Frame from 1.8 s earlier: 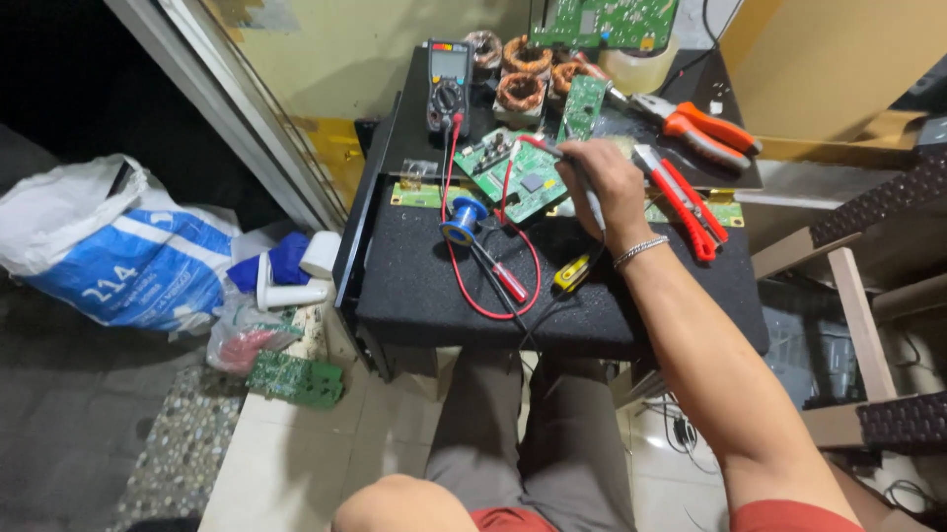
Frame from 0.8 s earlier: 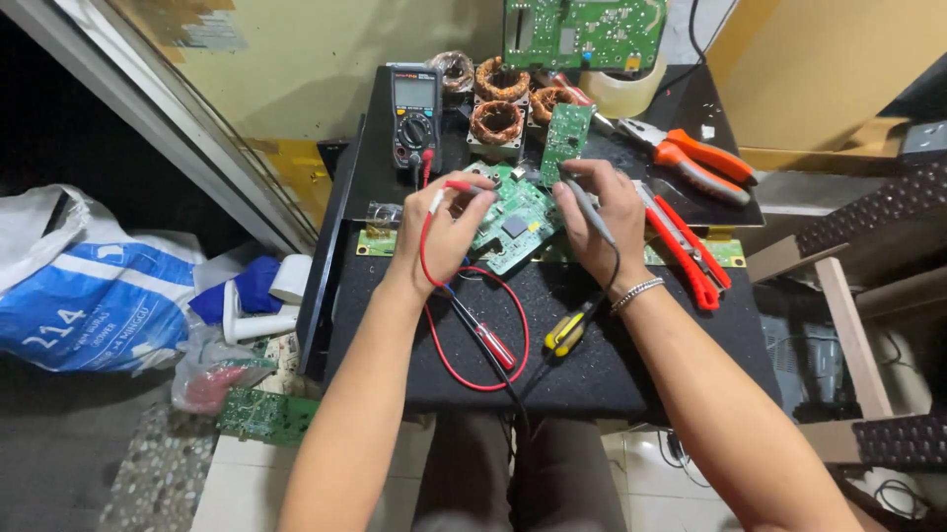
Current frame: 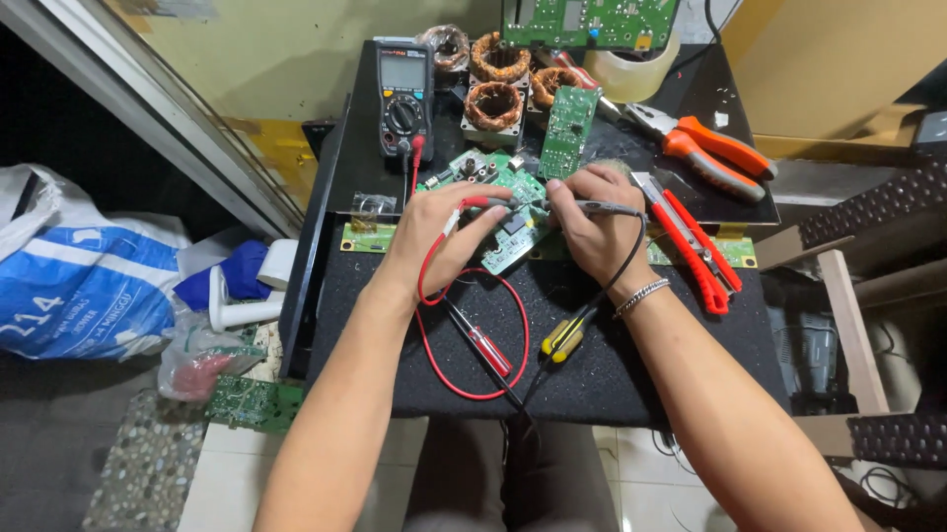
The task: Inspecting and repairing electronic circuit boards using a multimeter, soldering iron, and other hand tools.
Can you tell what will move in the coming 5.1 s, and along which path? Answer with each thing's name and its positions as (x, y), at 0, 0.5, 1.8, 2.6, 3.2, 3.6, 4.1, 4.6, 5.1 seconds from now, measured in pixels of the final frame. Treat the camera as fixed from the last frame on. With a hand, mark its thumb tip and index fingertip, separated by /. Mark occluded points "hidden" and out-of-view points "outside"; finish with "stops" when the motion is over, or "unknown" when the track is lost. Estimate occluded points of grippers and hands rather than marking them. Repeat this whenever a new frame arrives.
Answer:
multimeter probe with red lead: (491, 202) (456, 174) stops
gray multimeter probe with black lead: (593, 207) (565, 225) (557, 243) (560, 252) (554, 255) (541, 266) (545, 250) (543, 260) (535, 268)
left hand: (498, 206)/(513, 194) (467, 175)/(475, 160) (464, 178)/(473, 163) stops
right hand: (551, 181)/(555, 204) (527, 200)/(520, 181) (539, 215)/(513, 197) (538, 228)/(512, 214) (529, 231)/(508, 217) (529, 226)/(511, 212) (541, 221)/(514, 197) (538, 231)/(514, 213) (530, 234)/(512, 222)

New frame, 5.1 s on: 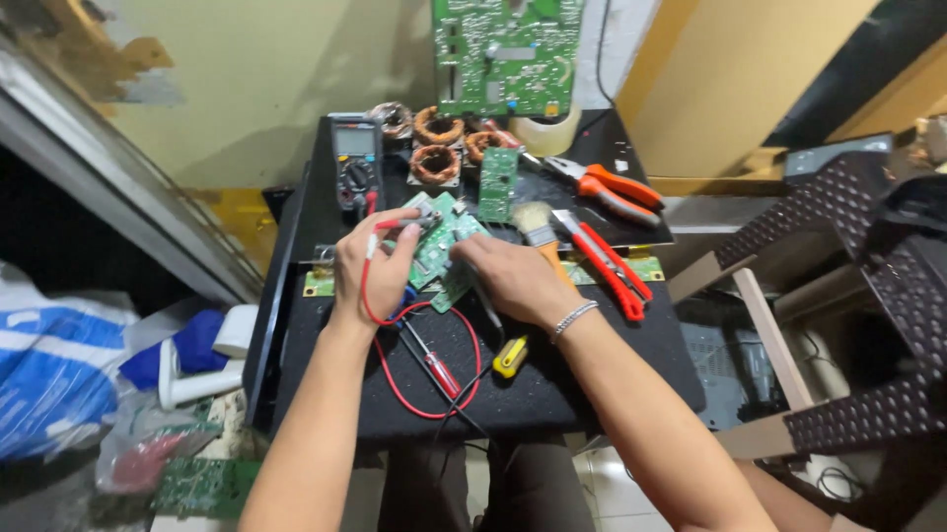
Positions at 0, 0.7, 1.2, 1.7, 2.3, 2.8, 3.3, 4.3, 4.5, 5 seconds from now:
multimeter probe with red lead: (405, 222) (424, 242) (419, 237) (422, 237) (421, 244) stops
gray multimeter probe with black lead: (481, 296) (527, 247) (501, 277) (483, 284) (471, 279) (506, 269) (480, 295) (478, 289) (495, 280) (475, 279)
left hand: (412, 227)/(416, 214) (435, 245)/(445, 234) (431, 245)/(441, 235) (432, 243)/(439, 234) (431, 247)/(439, 239) stops
right hand: (474, 266)/(458, 257) (492, 230)/(489, 212) (484, 259)/(482, 252) (468, 259)/(474, 257) (470, 252)/(474, 251) (480, 245)/(471, 229) (478, 257)/(460, 257) (480, 252)/(456, 251) (478, 243)/(460, 238) (465, 242)/(456, 241)

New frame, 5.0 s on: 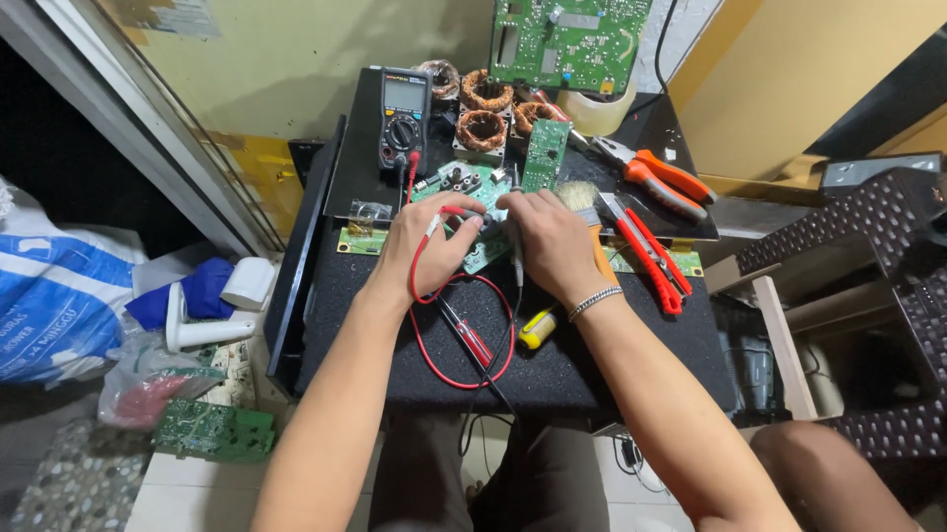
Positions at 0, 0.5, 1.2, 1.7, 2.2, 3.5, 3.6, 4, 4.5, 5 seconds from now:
multimeter probe with red lead: (468, 213) (466, 213) (472, 214) (495, 215) (554, 188) (555, 176) (557, 173) (558, 179) (556, 177) (554, 173)
gray multimeter probe with black lead: (516, 254) (508, 250) (534, 253) (533, 257) (582, 240) stops
green circuit board with square black chip: (476, 211) (473, 211) (484, 215) (493, 228) stops
left hand: (477, 220)/(487, 211) (476, 220)/(486, 212) (481, 220)/(494, 211) (506, 223)/(516, 204) (510, 227)/(501, 226) (103, 327)/(101, 342) (101, 382)/(96, 388) (135, 422)/(122, 416) (167, 406)/(164, 391) (169, 410)/(161, 400)
right hand: (510, 216)/(502, 213) (509, 217)/(505, 217) (519, 221)/(514, 212) (513, 222)/(512, 205) (572, 190)/(570, 176) (567, 185)/(570, 172) (568, 184)/(571, 172) (569, 194)/(572, 178) stops

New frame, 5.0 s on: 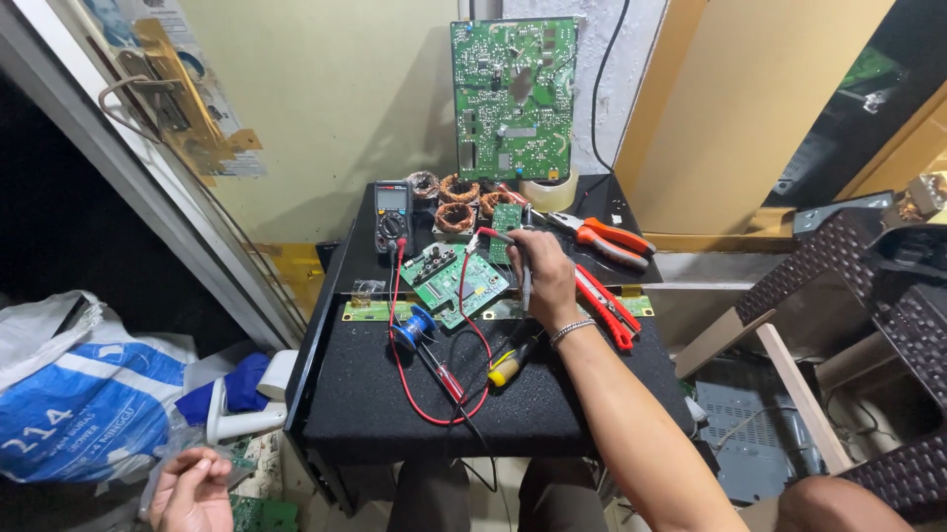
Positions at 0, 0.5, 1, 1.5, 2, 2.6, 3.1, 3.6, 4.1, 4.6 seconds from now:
multimeter probe with red lead: (500, 235) (502, 238) (501, 238) (484, 246) (438, 240) (448, 249) stops
left hand: (207, 462)/(202, 452) (222, 455)/(213, 445) (223, 387)/(190, 380) (501, 263)/(501, 227) (458, 241)/(459, 241) (462, 253)/(458, 258) stops
right hand: (510, 248)/(510, 238) (510, 248)/(511, 237) (513, 248)/(511, 237) (500, 253)/(495, 241) (503, 249)/(503, 230) (487, 279)/(491, 276) stops

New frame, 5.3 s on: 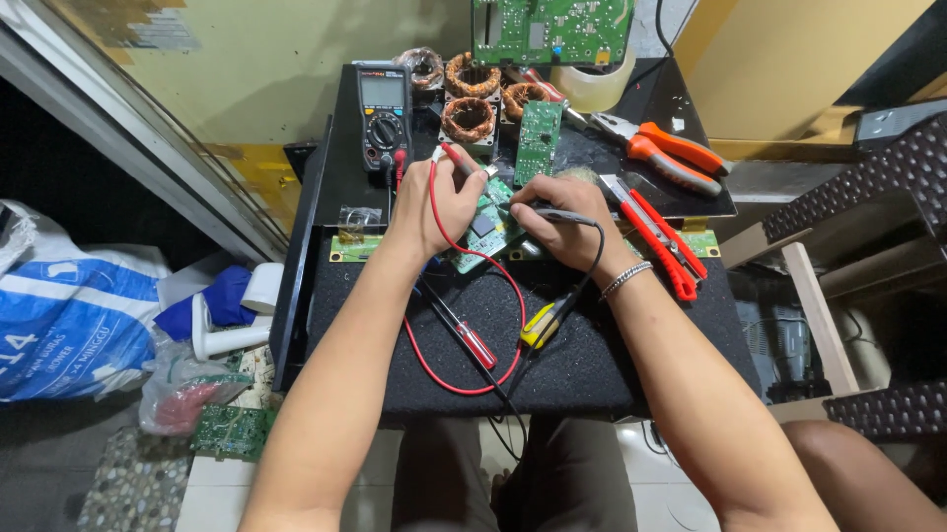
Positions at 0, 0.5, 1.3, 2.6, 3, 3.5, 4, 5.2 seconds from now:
multimeter probe with red lead: (463, 163) (461, 161) (460, 162) (428, 166) (428, 169) (441, 164) (458, 161) (462, 158)
left hand: (476, 177)/(472, 180) (477, 175)/(474, 180) (475, 176)/(471, 179) (454, 172)/(449, 175) (448, 170)/(445, 174) (463, 170)/(457, 177) (479, 171)/(474, 176) (484, 167)/(479, 179)

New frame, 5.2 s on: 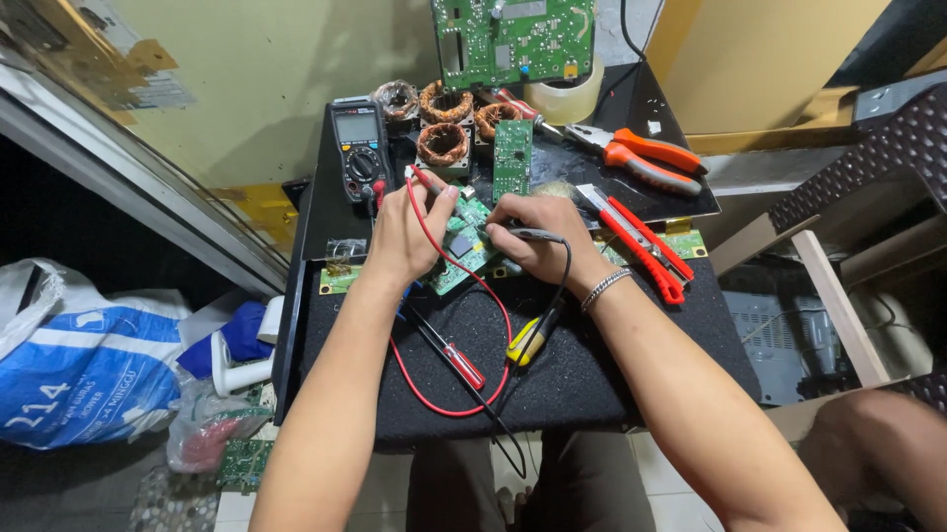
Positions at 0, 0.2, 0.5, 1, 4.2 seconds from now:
multimeter probe with red lead: (431, 185) (432, 185) (433, 186) (433, 185) (400, 207)
left hand: (451, 191)/(450, 203) (451, 194)/(450, 206) (453, 194)/(451, 205) (454, 194)/(451, 202) (404, 193)/(405, 204)
right hand: (484, 223)/(499, 228) (485, 223)/(499, 227) (485, 223)/(497, 225) (486, 224)/(494, 224) (503, 239)/(506, 238)

